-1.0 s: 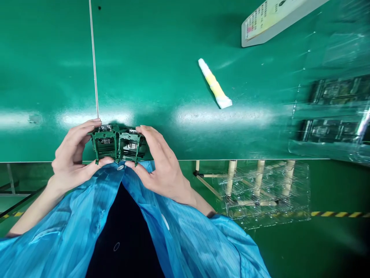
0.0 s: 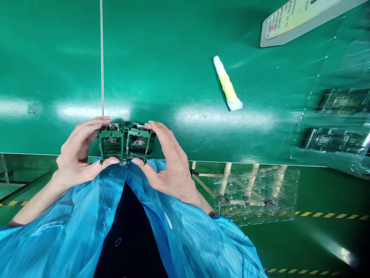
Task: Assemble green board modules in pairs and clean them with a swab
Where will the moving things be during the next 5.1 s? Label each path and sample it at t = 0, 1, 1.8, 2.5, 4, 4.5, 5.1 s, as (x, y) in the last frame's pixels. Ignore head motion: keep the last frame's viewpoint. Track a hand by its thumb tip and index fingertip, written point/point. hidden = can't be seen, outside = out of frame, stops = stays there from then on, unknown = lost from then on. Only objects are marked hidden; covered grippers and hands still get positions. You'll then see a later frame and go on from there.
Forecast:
white and yellow swab: (227, 83) (227, 83) (236, 85) (162, 146) (165, 144) (174, 144) (199, 128)
green board module: (113, 142) (115, 137) (114, 138) (115, 140) (117, 141) (118, 141) (120, 139)
green board module: (140, 143) (138, 136) (136, 134) stops
left hand: (121, 161)/(103, 121) (124, 150)/(127, 120) (128, 150)/(124, 122) (131, 148)/(127, 123) (133, 150)/(131, 122) (134, 151)/(131, 120) (124, 162)/(101, 109)
right hand: (135, 158)/(145, 122) (134, 147)/(137, 120) (225, 94)/(227, 93) (170, 150)/(164, 146) (177, 146)/(169, 143) (185, 146)/(178, 142) (204, 131)/(207, 120)

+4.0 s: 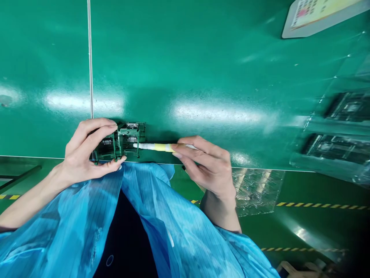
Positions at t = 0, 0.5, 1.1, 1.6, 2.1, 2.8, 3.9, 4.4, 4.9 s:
white and yellow swab: (163, 147) (173, 147) (201, 130) (207, 131) stops
green board module: (106, 145) (107, 145) (110, 142) (108, 140) (107, 141) (98, 151) (102, 160) (76, 135) (19, 81)
green board module: (132, 137) (132, 137) (132, 137) (139, 127) (133, 143) (131, 163) (136, 174) (196, 158) hidden
left hand: (126, 154)/(123, 123) (128, 155)/(123, 121) (116, 166)/(83, 106) (115, 154)/(105, 119) (111, 157)/(105, 120) (106, 165)/(95, 126) (109, 176)/(106, 134) unknown
right hand: (176, 150)/(168, 147) (185, 150)/(178, 146) (207, 133)/(212, 121) (146, 141)/(141, 103) (130, 159)/(135, 123) (126, 177)/(135, 142) (126, 190)/(141, 148) (180, 191)/(168, 217) unknown

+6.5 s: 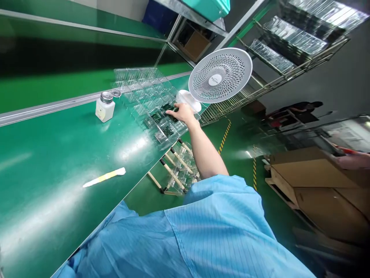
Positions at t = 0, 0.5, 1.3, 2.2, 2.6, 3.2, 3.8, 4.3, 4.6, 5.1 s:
white and yellow swab: (105, 177) (105, 177) (105, 177) (105, 177) (96, 176) (116, 141) stops
green board module: (170, 112) (170, 123) hidden hidden hidden hidden hidden hidden hidden hidden
green board module: hidden hidden hidden outside (7, 238) (2, 239) (5, 238) (7, 239) (7, 238) (18, 242)
green board module: hidden hidden outside (14, 195) (46, 205) (46, 205) (45, 210) (49, 213) (54, 215) (52, 217)
right hand: (169, 108)/(175, 104) (166, 109)/(171, 115) outside (4, 212)/outside (79, 184)/(81, 160) (42, 219)/(39, 175) (25, 236)/(26, 198) (33, 244)/(30, 197) (46, 236)/(36, 202) (40, 240)/(34, 206)

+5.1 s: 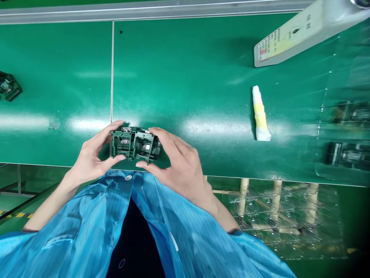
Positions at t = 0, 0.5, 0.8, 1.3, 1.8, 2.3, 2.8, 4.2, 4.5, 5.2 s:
white and yellow swab: (260, 114) (260, 114) (260, 114) (260, 114) (260, 114) (260, 114) (260, 114) (272, 120) (239, 132) (122, 174)
green board module: (123, 143) (120, 147) (120, 147) (123, 145) (127, 154) (124, 150) (125, 150) (119, 145) (115, 142) (105, 137)
green board module: (147, 146) (140, 153) (139, 151) (150, 147) (155, 152) (151, 153) (150, 152) (163, 142) stops
left hand: (125, 156)/(121, 124) (125, 164)/(125, 126) (126, 162)/(127, 126) (127, 164)/(123, 124) (130, 174)/(138, 131) (127, 169)/(123, 128) (127, 167)/(123, 129) (120, 160)/(112, 127) (122, 161)/(102, 128) (119, 153)/(91, 128)
right hand: (139, 158)/(146, 129) (139, 161)/(143, 135) (136, 164)/(135, 135) (143, 159)/(147, 131) (143, 171)/(150, 132) (143, 167)/(153, 133) (139, 168)/(149, 135) (256, 122)/(260, 129) unknown

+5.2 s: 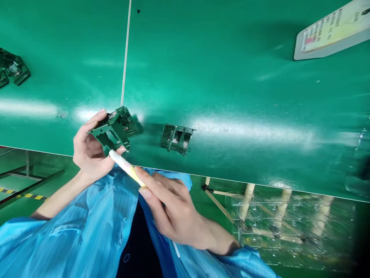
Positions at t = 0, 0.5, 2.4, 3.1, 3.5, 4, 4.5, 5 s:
white and yellow swab: (134, 173) (178, 165) (215, 159) (261, 135) (277, 135) stops
green board module: (116, 130) (132, 148) (141, 124) (139, 130) (138, 133) (153, 155) (149, 152) (143, 153)
green board module: (177, 138) (177, 138) (177, 138) (177, 138) (175, 142) (181, 155) (178, 156) (172, 160)
left hand: (130, 148)/(102, 119) (140, 174)/(127, 131) (167, 171)/(191, 135) unknown
right hand: (145, 191)/(135, 165) (191, 173)/(180, 163) (225, 164)/(215, 158) (220, 159)/(246, 130) (163, 156)/(179, 124) (170, 176)/(179, 130) (166, 169)/(184, 131) (159, 174)/(176, 133)

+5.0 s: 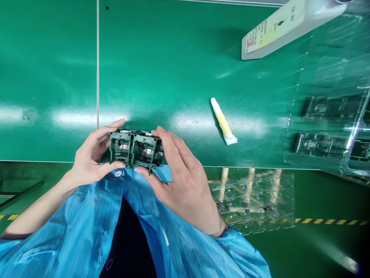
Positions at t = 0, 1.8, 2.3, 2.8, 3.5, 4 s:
green board module: (121, 147) hidden (82, 118) (89, 109) (115, 129) (115, 129)
green board module: (147, 150) (172, 144) (184, 131) (157, 107) (150, 131) (152, 145)
right hand: (138, 165)/(148, 123) (175, 171)/(173, 188) (163, 163)/(190, 146) (194, 84)/(148, 97) (141, 146)/(154, 118) (142, 161)/(161, 129)

